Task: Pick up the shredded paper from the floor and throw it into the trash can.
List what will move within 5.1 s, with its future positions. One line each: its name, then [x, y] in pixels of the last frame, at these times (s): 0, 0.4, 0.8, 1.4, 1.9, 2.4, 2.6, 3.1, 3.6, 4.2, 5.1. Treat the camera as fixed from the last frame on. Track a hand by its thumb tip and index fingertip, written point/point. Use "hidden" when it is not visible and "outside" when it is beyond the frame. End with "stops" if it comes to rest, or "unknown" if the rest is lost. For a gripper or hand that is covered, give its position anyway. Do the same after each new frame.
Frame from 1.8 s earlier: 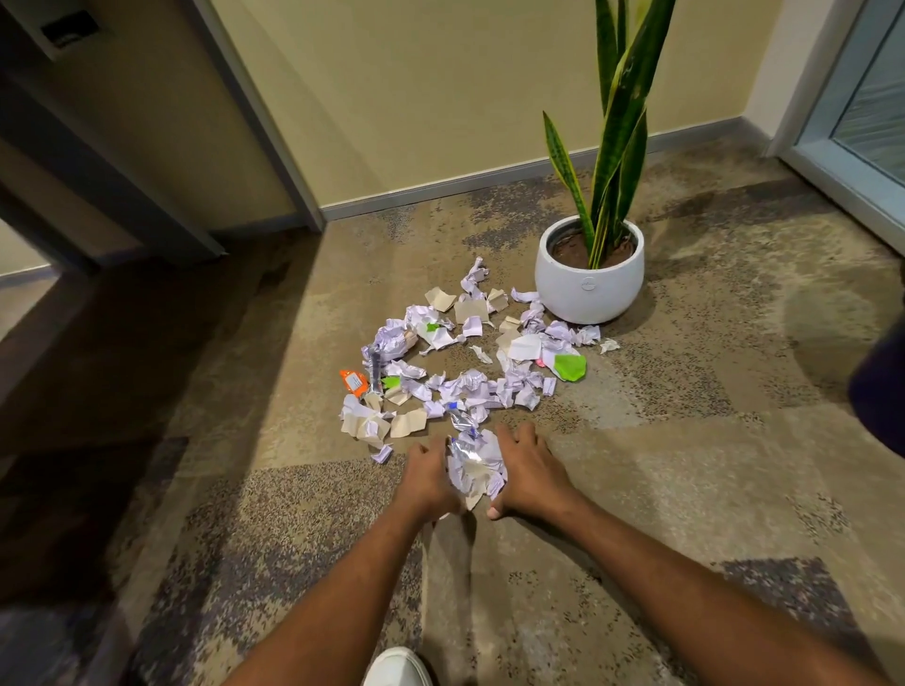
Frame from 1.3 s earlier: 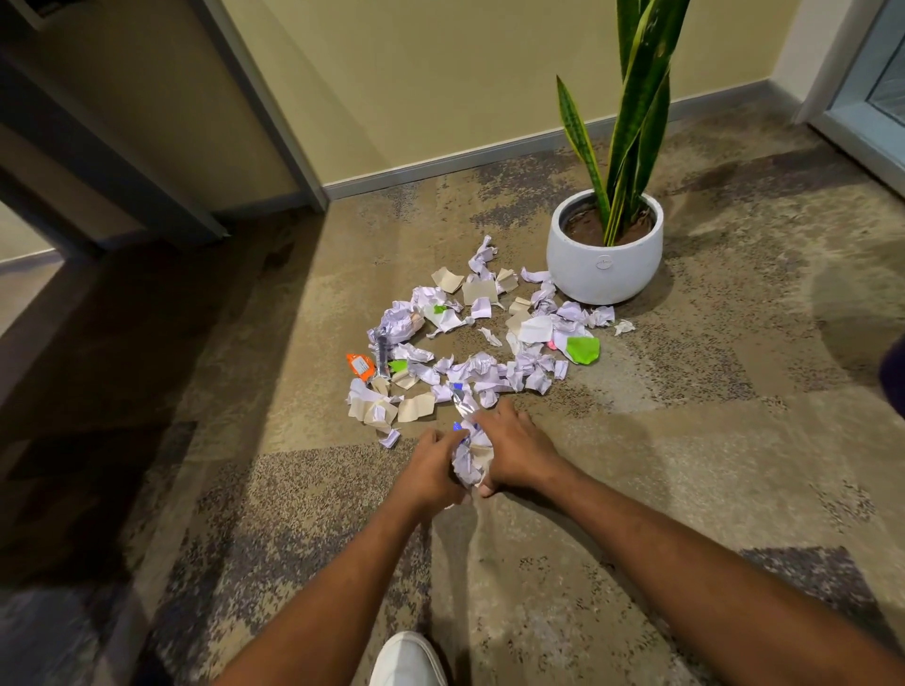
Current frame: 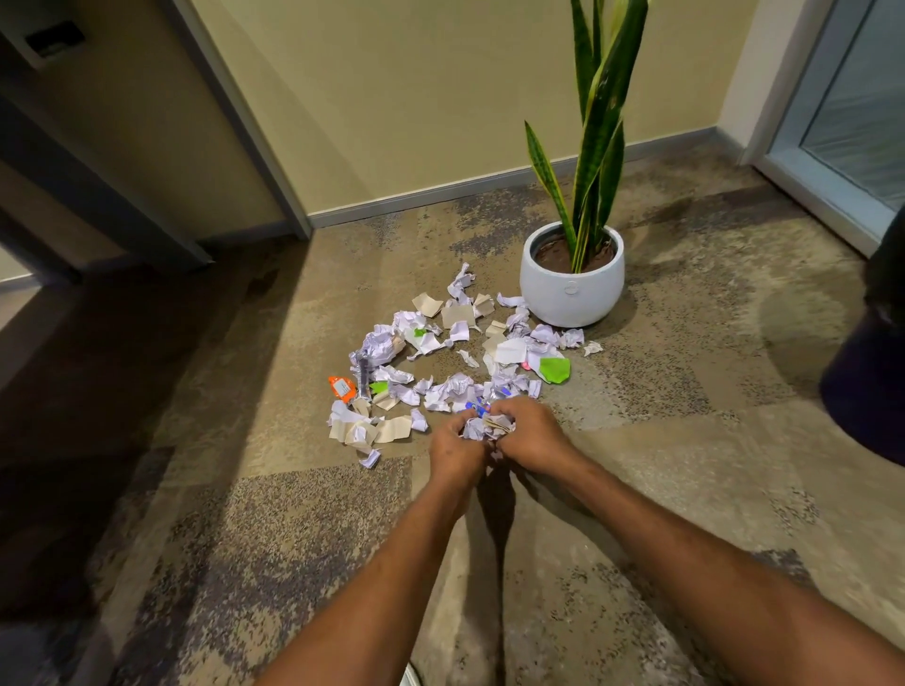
bunch of white paper scraps with blue foil wrapper: [486, 424] [604, 326] [888, 206] outside hidden hidden hidden hidden hidden hidden hidden
bunch of crumpled paper with green scrap: [488, 390] [488, 390] [488, 390] [488, 390] [488, 390] [488, 390] [488, 390] [502, 386] [498, 392] [530, 378] [899, 198]
left hand: [497, 453]/[495, 415] [618, 352]/[618, 312] [876, 257]/[889, 197] outside outside/[888, 207] [574, 365]/[578, 346] [498, 407]/[489, 376] [458, 431]/[459, 381] [479, 421]/[484, 391] [518, 406]/[520, 380] [849, 260]/[862, 202]
right hand: [501, 443]/[490, 416] [626, 346]/[604, 323] outside/[888, 201] outside outside [613, 351]/[606, 340] [564, 407]/[565, 367] [549, 432]/[555, 355] [509, 433]/[513, 383] [532, 408]/[526, 367] [856, 263]/[874, 195]

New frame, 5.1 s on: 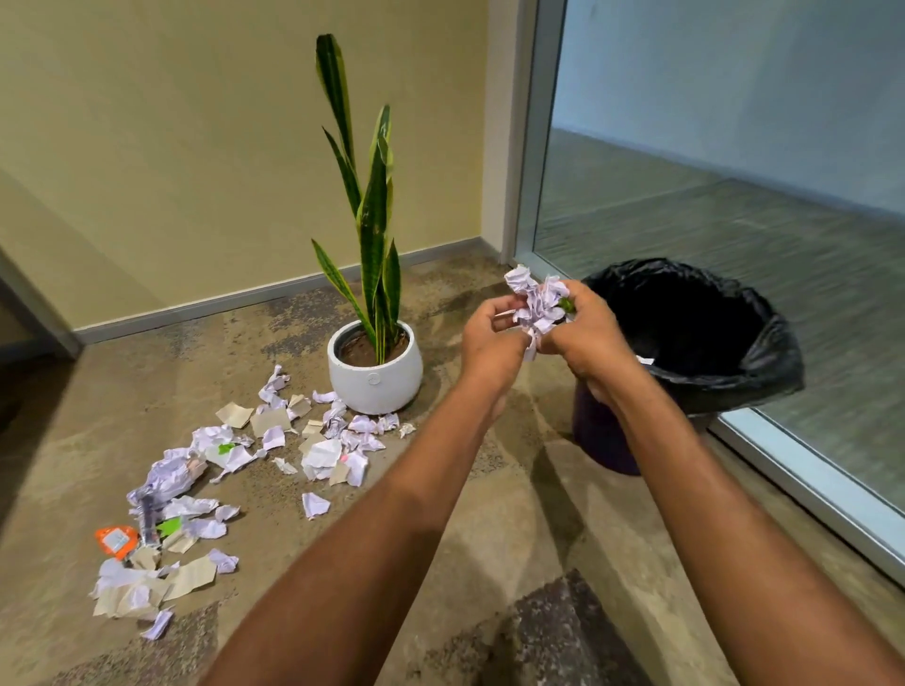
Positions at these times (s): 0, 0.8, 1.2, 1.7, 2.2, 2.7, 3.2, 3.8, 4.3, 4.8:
bunch of crumpled paper with green scrap: [539, 304] [677, 341] hidden hidden hidden hidden hidden hidden hidden hidden
bunch of white and beige paper scraps: [330, 461] [330, 461] [330, 461] [330, 461] [330, 461] [330, 461] [338, 464] [338, 478] [375, 479] [466, 376]
left hand: [531, 344]/[526, 306] [634, 295]/[627, 296] [534, 334]/[542, 325] [376, 435]/[378, 420] [290, 526]/[299, 505] [304, 527]/[291, 492] [322, 499]/[308, 441] [336, 497]/[341, 476] [386, 503]/[380, 480] [472, 398]/[461, 373]
right hand: [533, 346]/[532, 301] [680, 325]/[679, 295] [615, 319]/[606, 296] [430, 422]/[418, 408] [340, 566]/[311, 552] [345, 538]/[335, 546] [352, 505]/[361, 453] [333, 494]/[336, 470] [382, 503]/[375, 472] [467, 402]/[461, 365]

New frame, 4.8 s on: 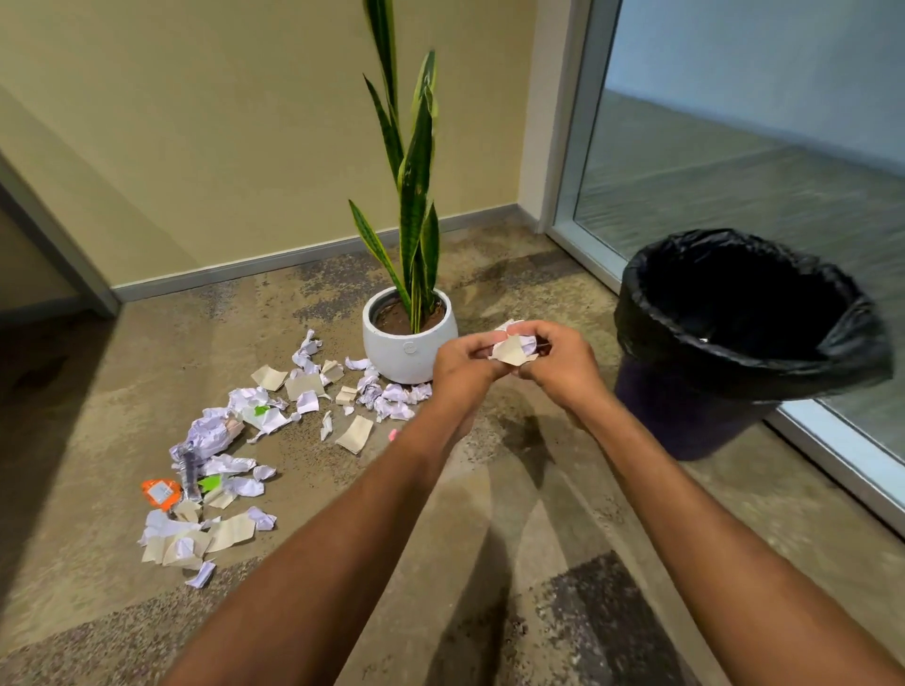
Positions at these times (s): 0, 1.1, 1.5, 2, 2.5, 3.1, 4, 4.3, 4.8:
bunch of paper scraps with orange wrapper: [184, 537] [184, 537] [184, 537] [184, 537] [186, 535] [188, 542] [323, 432] [447, 332] [697, 237]
left hand: [519, 372]/[507, 345] [648, 277]/[667, 253] [362, 334]/[380, 314] [146, 526]/[159, 468] [124, 569]/[170, 474] [181, 547]/[172, 533] [306, 430]/[306, 430] [447, 315]/[448, 318] [693, 227]/[679, 232]
right hand: [513, 376]/[508, 337] [696, 270]/[711, 243] [450, 324]/[453, 299] [277, 522]/[293, 472] [211, 604]/[237, 503] [185, 584]/[206, 497] [332, 465]/[324, 413] [466, 361]/[444, 323] [722, 272]/[680, 236]

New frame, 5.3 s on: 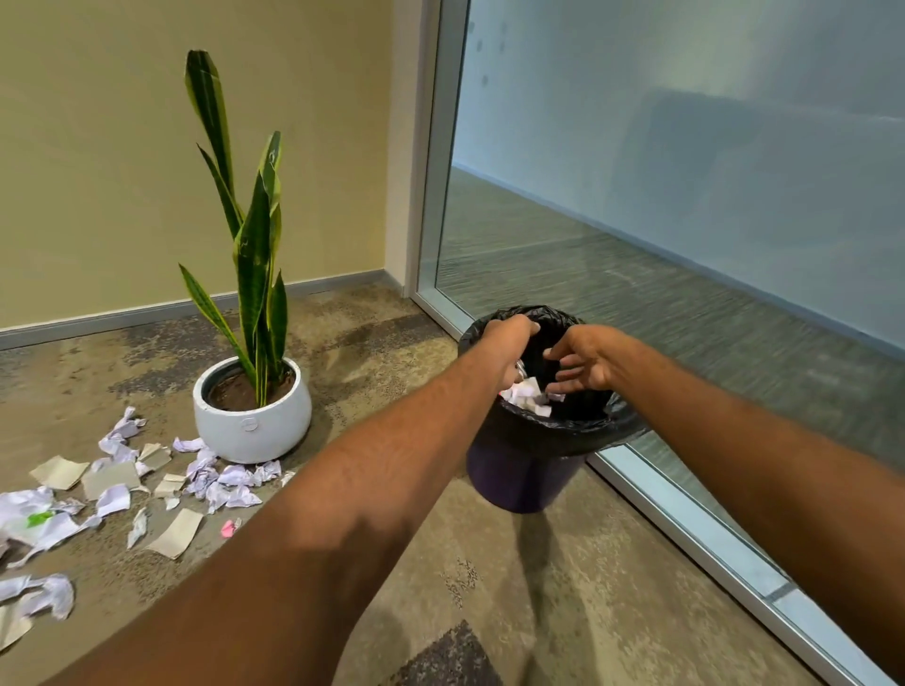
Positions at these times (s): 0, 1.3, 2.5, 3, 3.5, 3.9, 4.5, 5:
bunch of crumpled lilac-white paper: [226, 482] [226, 482] [247, 477] [291, 425] [449, 335] [535, 348] [517, 393] hidden
left hand: [538, 334]/[525, 335] [146, 466]/[151, 462] [224, 509]/[242, 484] [282, 458]/[293, 428] [435, 376]/[441, 340] [535, 380]/[537, 351] [485, 327]/[484, 332] [296, 379]/[298, 384]
right hand: [550, 363]/[550, 356] [251, 470]/[249, 458] [247, 506]/[243, 484] [304, 460]/[295, 429] [458, 382]/[443, 347] [547, 384]/[533, 366] [523, 343]/[518, 331] [342, 387]/[342, 370]

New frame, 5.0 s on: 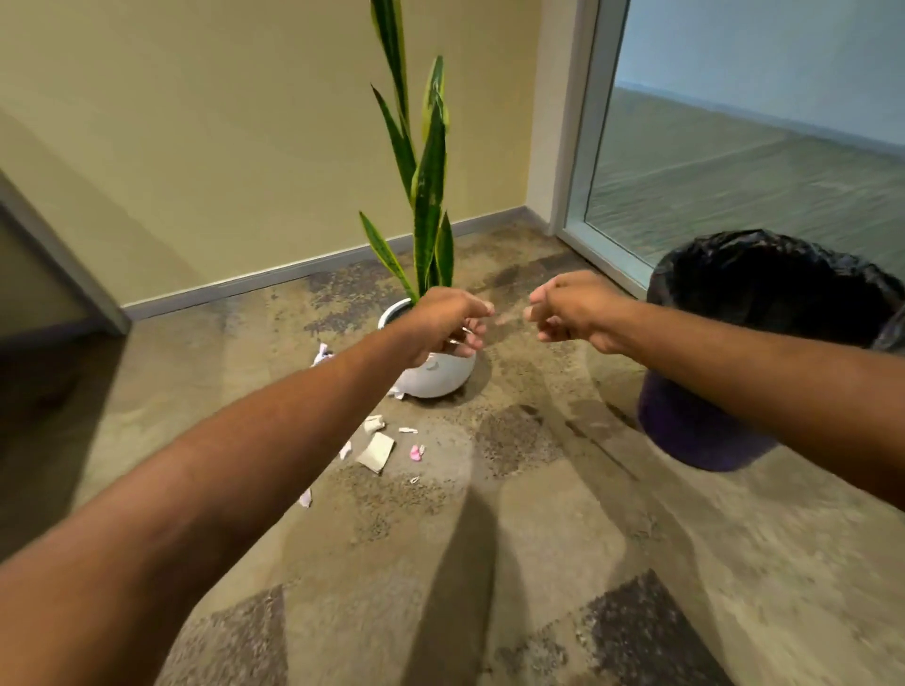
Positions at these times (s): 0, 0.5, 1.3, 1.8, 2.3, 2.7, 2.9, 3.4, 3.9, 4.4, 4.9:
beige cardboard piece with small scraps: [375, 451] [375, 451] [367, 431] [364, 443] [355, 438] [404, 386] [454, 334] [691, 254] [746, 337] hidden hidden
left hand: [482, 319]/[482, 324] [371, 464]/[356, 404] [362, 438]/[372, 414] [359, 442]/[360, 432] [343, 444]/[339, 438] [408, 398]/[410, 394] [458, 348]/[460, 344] [693, 274]/[668, 268] [719, 266]/[702, 264] [438, 290]/[440, 295] [302, 332]/[302, 334]
right hand: [527, 327]/[526, 309] [402, 464]/[409, 423] [418, 425]/[403, 429] [417, 445]/[413, 452] [421, 460]/[419, 464] [429, 387]/[430, 380] [477, 342]/[477, 334] [732, 270]/[740, 259] [766, 296]/[771, 288] [545, 288]/[542, 284] [359, 398]/[356, 390]

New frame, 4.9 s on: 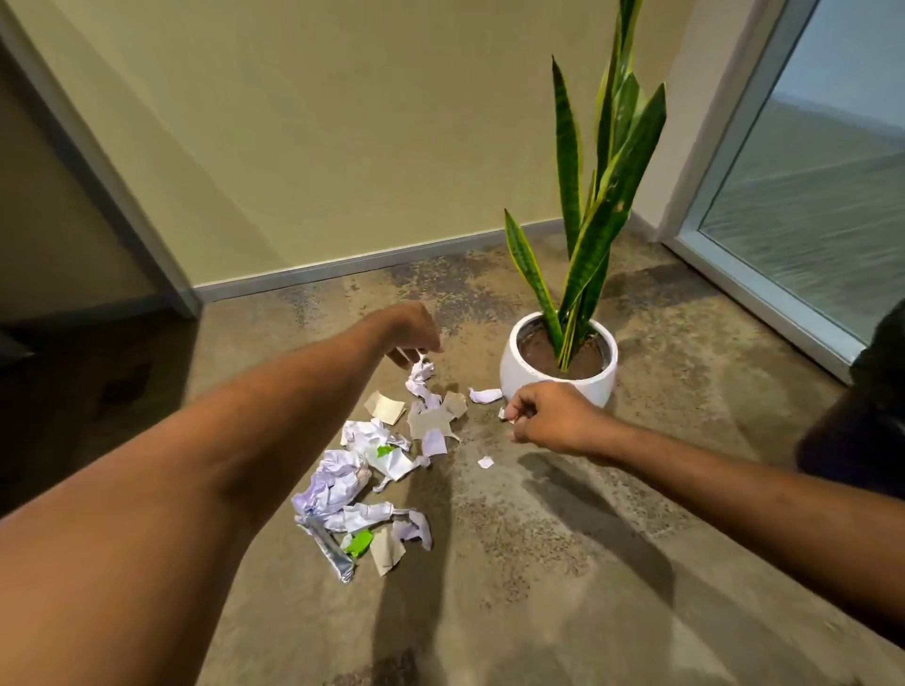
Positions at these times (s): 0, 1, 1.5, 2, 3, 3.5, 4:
bunch of crumpled paper and cardboard scraps: [431, 403] [457, 413] [454, 426] [473, 463] [822, 333] outside outside
left hand: [437, 348]/[430, 347] [440, 413]/[458, 404] [434, 436]/[447, 412] [459, 477]/[465, 463] [819, 369]/[809, 341] outside outside
right hand: [517, 438]/[511, 427] [458, 431]/[470, 382] [475, 444]/[461, 408] [472, 486]/[473, 459] [849, 387]/[837, 335] outside outside

